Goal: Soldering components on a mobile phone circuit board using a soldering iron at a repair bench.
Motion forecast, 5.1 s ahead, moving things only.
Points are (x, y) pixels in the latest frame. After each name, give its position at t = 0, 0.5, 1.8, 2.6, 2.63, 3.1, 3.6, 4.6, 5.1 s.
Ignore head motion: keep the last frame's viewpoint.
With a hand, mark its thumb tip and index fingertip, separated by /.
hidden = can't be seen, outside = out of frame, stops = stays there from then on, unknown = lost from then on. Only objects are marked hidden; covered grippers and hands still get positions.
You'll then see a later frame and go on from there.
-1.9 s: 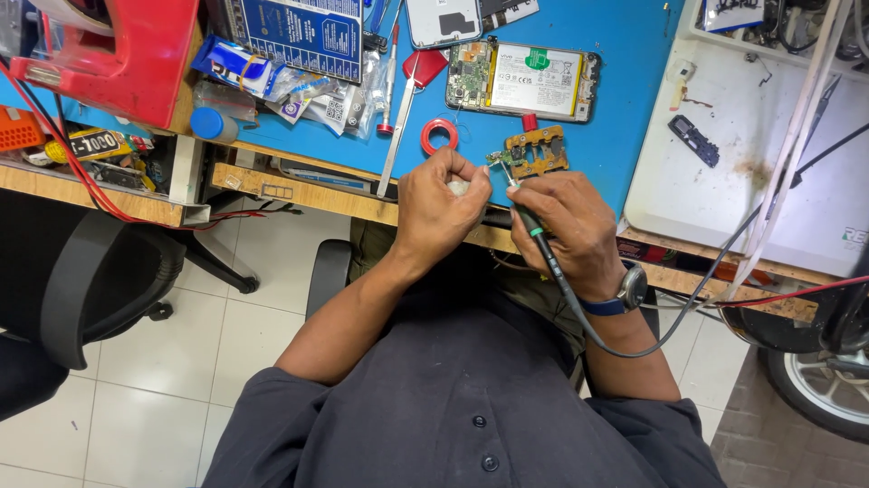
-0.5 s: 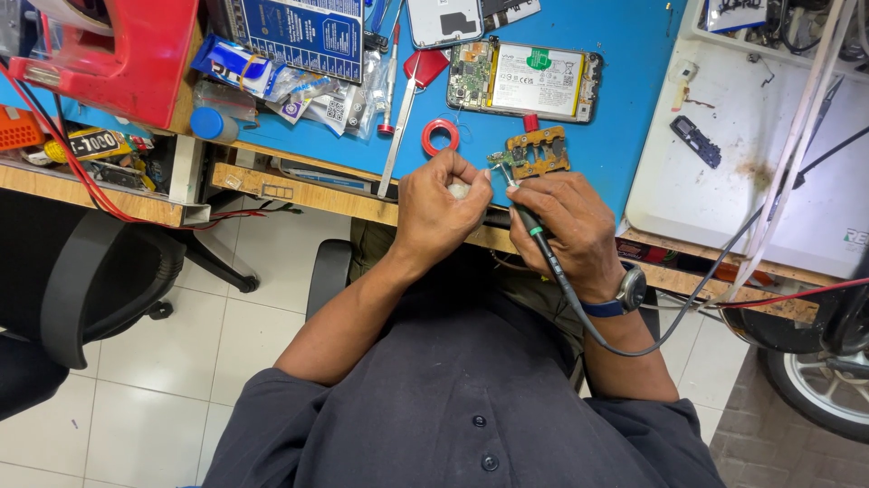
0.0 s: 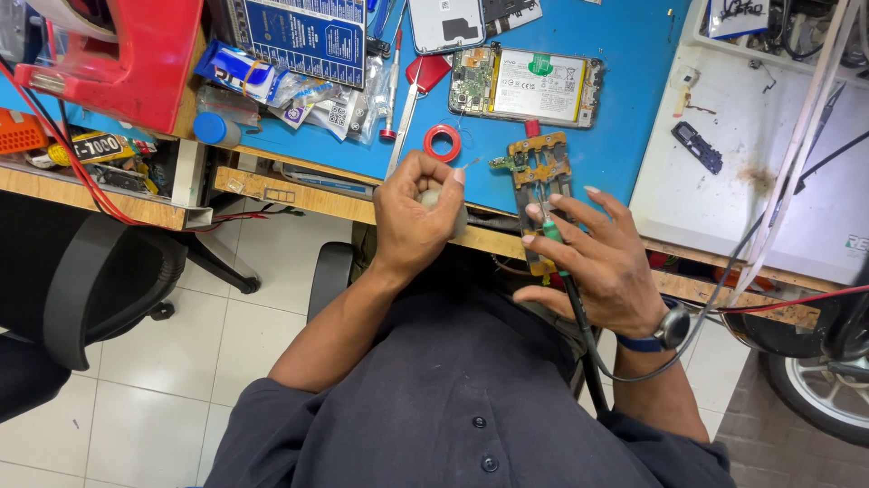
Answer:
green and black soldering iron: (565, 274) (570, 274) (560, 276) (571, 277) (575, 276) (573, 235) (591, 230) (555, 230) (553, 228)
round beige wire spool: (440, 206) (400, 182) (396, 152) (472, 253) (471, 254) (479, 257) (480, 243) (482, 227) (484, 226)
left hand: (455, 173)/(453, 185) (409, 142)/(408, 154) (411, 142)/(388, 113) (483, 212)/(492, 204) (487, 213)/(497, 205) (492, 211)/(500, 208) (492, 197)/(485, 215) (500, 179)/(493, 198) (504, 176)/(496, 198)
right hand: (515, 276)/(525, 241) (547, 268)/(535, 246) (534, 265)/(529, 245) (514, 292)/(525, 244) (516, 291)/(528, 242) (523, 206)/(537, 196) (548, 195)/(544, 180) (518, 208)/(520, 198) (517, 206)/(518, 197)

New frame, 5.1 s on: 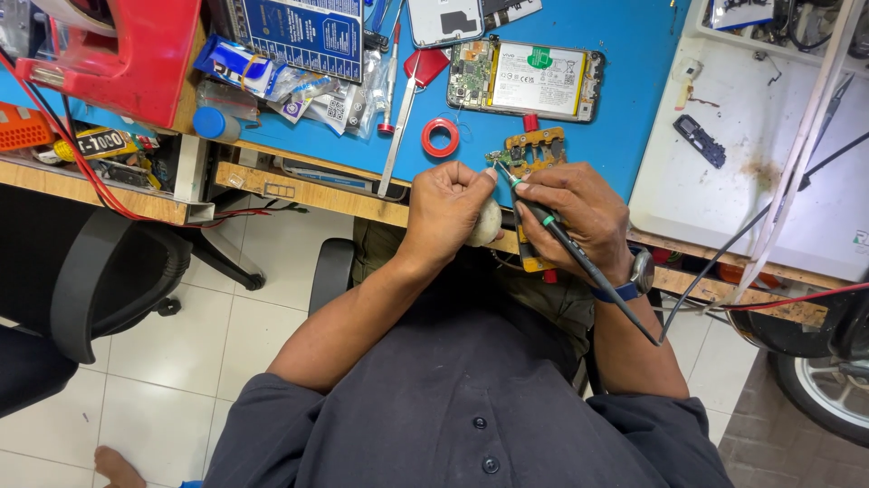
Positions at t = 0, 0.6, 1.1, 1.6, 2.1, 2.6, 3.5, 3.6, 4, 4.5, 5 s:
green and black soldering iron: (553, 225) (554, 223) (553, 223) (552, 222) (552, 221) (584, 236) (566, 278) (569, 279) (599, 209) (583, 191) (587, 203)
round beige wire spool: (482, 222) (485, 223) (488, 224) (490, 224) (492, 223) (458, 218) (351, 138) stops
left hand: (502, 172)/(495, 195) (500, 173)/(495, 196) (497, 174)/(492, 196) (497, 175)/(495, 194) (499, 175)/(497, 194) (465, 168)/(464, 187) (506, 234)/(521, 209) (507, 230)/(521, 209) (504, 226)/(517, 211) (510, 227)/(521, 207) (508, 233)/(520, 223)
right hand: (516, 202)/(517, 194) (519, 202)/(518, 194) (519, 201)/(518, 195) (520, 202)/(517, 194) (519, 203)/(517, 195) (542, 220)/(544, 204) (524, 283)/(530, 242) (515, 297)/(534, 241) (558, 187)/(564, 162) (541, 169)/(550, 156) (545, 180)/(551, 173)

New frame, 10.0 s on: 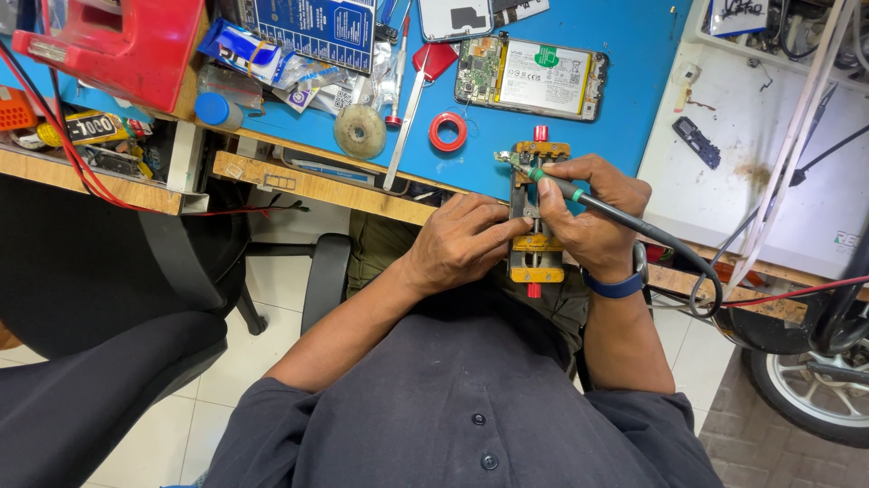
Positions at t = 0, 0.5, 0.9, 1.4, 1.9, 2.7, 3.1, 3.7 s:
green and black soldering iron: (582, 197) (582, 198) (582, 197) (582, 198) (580, 197) (595, 204) (680, 208) (669, 216)
right hand: (542, 175)/(548, 170) (540, 176)/(548, 171) (540, 175)/(547, 169) (539, 175)/(548, 170) (539, 176)/(546, 169) (550, 182)/(555, 176) (656, 174)/(667, 173) (658, 199)/(662, 179)

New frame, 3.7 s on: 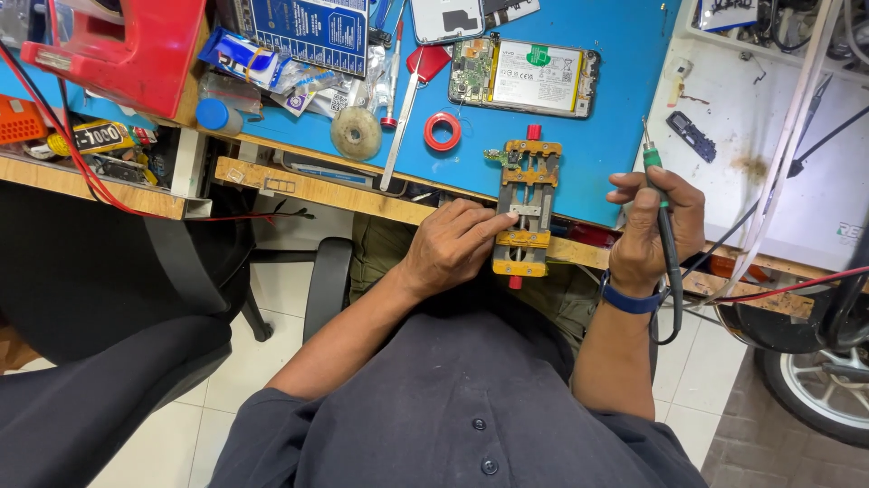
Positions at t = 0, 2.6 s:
right hand: (652, 193)/(656, 174) outside

